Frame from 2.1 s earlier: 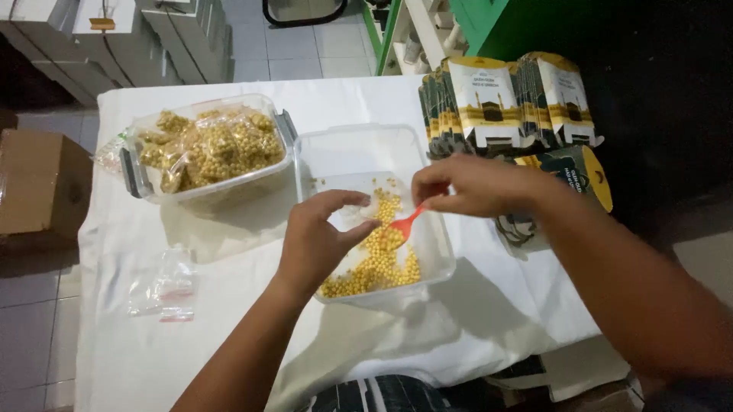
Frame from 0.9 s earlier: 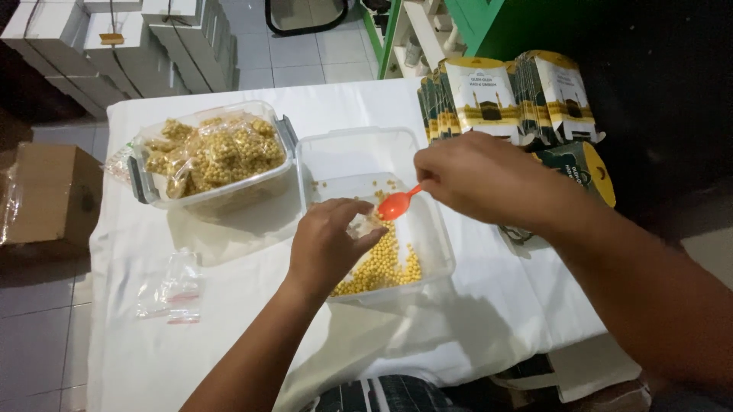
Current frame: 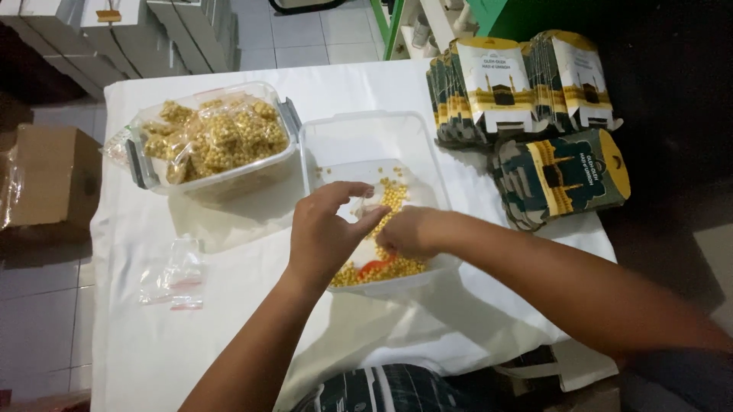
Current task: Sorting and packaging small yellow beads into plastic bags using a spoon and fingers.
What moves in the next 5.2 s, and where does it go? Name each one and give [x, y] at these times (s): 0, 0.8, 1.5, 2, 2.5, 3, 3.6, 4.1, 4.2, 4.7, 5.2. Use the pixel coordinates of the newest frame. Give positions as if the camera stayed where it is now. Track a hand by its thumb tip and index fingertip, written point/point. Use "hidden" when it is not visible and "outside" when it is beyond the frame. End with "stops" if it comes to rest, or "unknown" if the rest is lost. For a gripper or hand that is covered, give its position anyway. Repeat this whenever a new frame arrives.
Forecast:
red plastic spoon: [377, 265] [373, 235] [392, 243] [420, 200] [421, 201] [428, 177] [397, 256] [402, 247] [404, 241] [426, 192] [412, 195]
small clear zip bag: [364, 206] [366, 204] [365, 207] [375, 221] [378, 221] [369, 211] [367, 207] [369, 209] [368, 209] [367, 218] [372, 218]
left hand: [382, 205]/[370, 190] [383, 201]/[369, 184] [388, 207]/[372, 186] [388, 227]/[383, 203] [390, 228]/[382, 201] [385, 218]/[373, 195] [386, 205]/[373, 185] [385, 205]/[370, 184] [386, 209]/[371, 185] [386, 226]/[377, 198] [387, 225]/[379, 197]
right hand: [406, 255]/[403, 258] [399, 234]/[400, 235] [426, 227]/[421, 236] [455, 188]/[444, 195] [452, 189]/[443, 193] [468, 166]/[470, 173] [405, 233]/[404, 237] [420, 221]/[414, 228] [429, 219]/[420, 223] [466, 173]/[458, 182] [439, 182]/[433, 196]

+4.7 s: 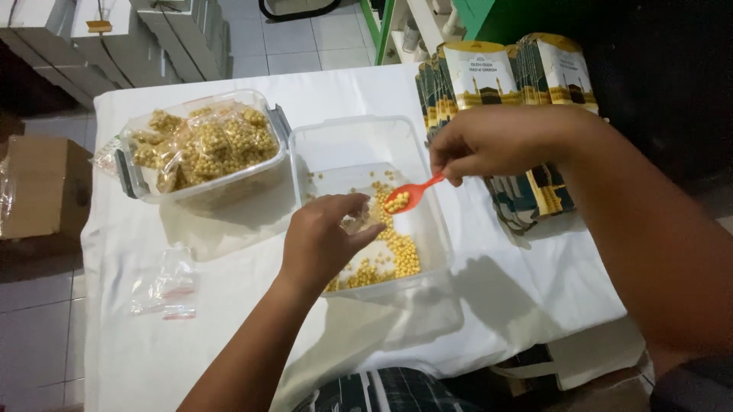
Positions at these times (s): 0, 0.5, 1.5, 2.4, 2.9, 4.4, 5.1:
red plastic spoon: [411, 193] [396, 197] [364, 258] [400, 222] [399, 193] [360, 245] [360, 245]
small clear zip bag: [356, 221] [361, 220] [357, 203] [351, 210] [361, 217] [372, 196] [369, 202]
left hand: [375, 228]/[365, 200] [376, 227]/[367, 199] [372, 206]/[357, 183] [372, 212]/[356, 188] [376, 227]/[365, 197] [369, 197]/[369, 192] [366, 200]/[367, 195]
right hand: [450, 173]/[444, 182] [423, 183]/[418, 196] [393, 246]/[388, 249] [438, 205]/[428, 216] [428, 182]/[421, 186] [381, 189]/[379, 196] [377, 197]/[373, 201]

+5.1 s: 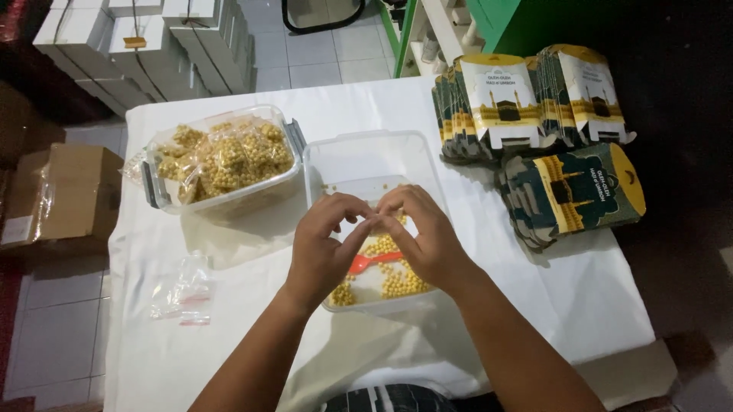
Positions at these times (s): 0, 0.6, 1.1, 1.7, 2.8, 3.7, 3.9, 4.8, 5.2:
small clear zip bag: [376, 222] [340, 213] [194, 188] hidden hidden hidden hidden hidden hidden
small clear zip bag: [195, 315] [195, 315] [182, 323] [168, 333] [378, 220] [385, 218] [384, 217] [381, 226] [381, 229]
left hand: [373, 219]/[375, 215] [340, 202]/[333, 202] [204, 187]/[193, 187] [195, 336]/[189, 332] [372, 218]/[374, 220] [385, 232]/[382, 229] [378, 226]/[375, 225] [381, 239]/[392, 204] [386, 246]/[391, 212]
right hand: [384, 217]/[381, 221] [375, 247]/[383, 211] [373, 298]/[378, 265] [370, 301]/[375, 273] [377, 229]/[384, 224] [382, 239]/[390, 239] [380, 237]/[391, 238] [382, 229]/[391, 230] [384, 231]/[392, 234]

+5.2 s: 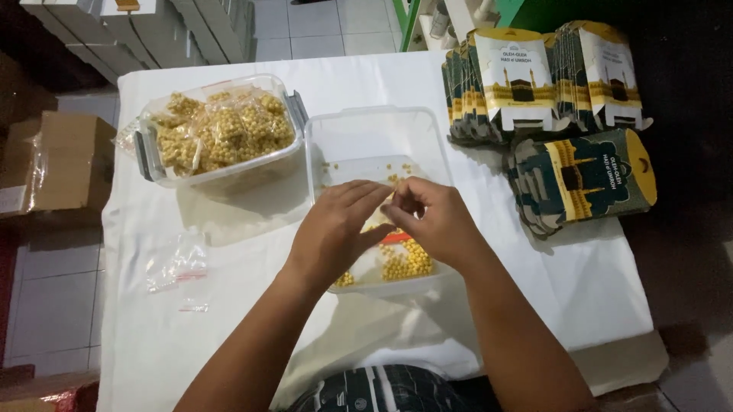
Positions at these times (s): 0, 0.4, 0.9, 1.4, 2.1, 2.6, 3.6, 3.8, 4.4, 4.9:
red plastic spoon: [392, 238] [392, 238] [392, 238] [392, 238] [392, 238] [392, 238] [379, 254] [394, 232] [393, 255] [388, 246]
clear plastic tub of loose yellow beads: [383, 197] [383, 197] [381, 202] [373, 206] [367, 210] [387, 198] stops
small clear zip bag: [385, 208] [383, 210] [369, 214] [355, 235] [349, 253] [375, 212] [368, 207] [367, 204] [369, 205] [373, 207]
left hand: [389, 226]/[396, 191] [391, 223]/[386, 193] [380, 219]/[372, 196] [365, 245]/[360, 218] [355, 264]/[354, 237] [380, 223]/[379, 195] [378, 212]/[369, 188] [376, 211]/[369, 187] [380, 213]/[372, 188] [385, 216]/[376, 192]
right hand: [388, 210]/[396, 214] [390, 204]/[399, 212] [448, 209]/[453, 186] [459, 231]/[454, 200] [457, 243]/[457, 209] [461, 212]/[470, 200] [405, 263]/[422, 257] [415, 220]/[425, 226] [421, 228]/[422, 232] [406, 223]/[406, 231]

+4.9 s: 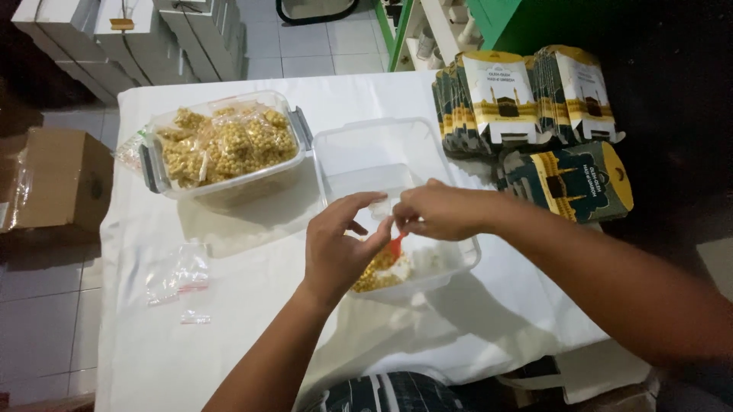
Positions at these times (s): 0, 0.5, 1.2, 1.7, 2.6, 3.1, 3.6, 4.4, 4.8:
red plastic spoon: [392, 250] [439, 199] [426, 204] [417, 197] [386, 264] [431, 219] [425, 204] [428, 196] [389, 225]
small clear zip bag: [380, 211] [381, 225] [384, 223] [380, 222] [365, 211] [379, 221] [380, 231] [381, 225] [377, 221]
left hand: [392, 218]/[383, 196] [397, 228]/[387, 209] [399, 230]/[389, 208] [396, 227]/[385, 208] [378, 217]/[370, 194] [394, 224]/[386, 208] [392, 234]/[385, 213] [387, 230]/[387, 217] [388, 222]/[379, 209]
right hand: [409, 227]/[408, 235] [460, 178]/[453, 188] [449, 186]/[454, 192] [443, 181]/[454, 197] [402, 251]/[399, 254] [463, 201]/[448, 209] [455, 190]/[451, 194] [466, 172]/[474, 194] [419, 219]/[409, 227]

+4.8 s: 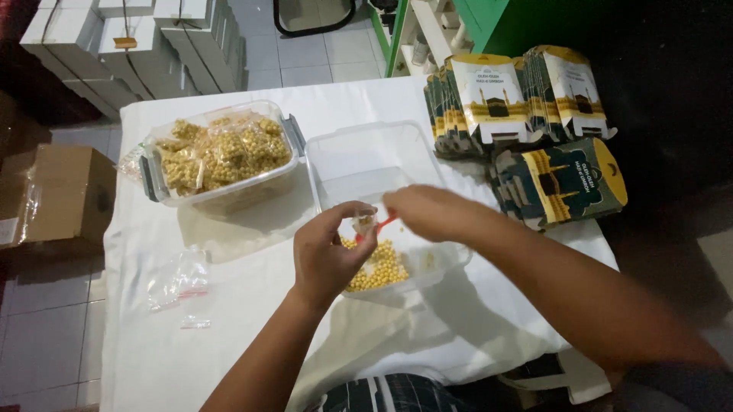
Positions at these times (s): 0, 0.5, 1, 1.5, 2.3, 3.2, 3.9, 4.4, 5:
red plastic spoon: [378, 227] [376, 260] [422, 202] [398, 201] [380, 267] stops
small clear zip bag: [364, 223] [364, 223] [368, 230] [366, 233] [376, 218] [382, 226] [351, 206] hidden hidden
left hand: [375, 224]/[366, 211] [375, 223]/[367, 209] [381, 232]/[371, 213] [380, 237]/[370, 215] [383, 227]/[370, 209] [368, 212]/[374, 211] [345, 200]/[340, 197] [161, 176]/[147, 154] [193, 345]/[194, 341]
right hand: [408, 220]/[399, 228] [392, 246]/[395, 246] [458, 183]/[447, 188] [441, 192]/[446, 198] [368, 254]/[364, 212] [391, 210]/[391, 218] [393, 226]/[406, 223] [385, 247]/[396, 241] [389, 255]/[398, 254]

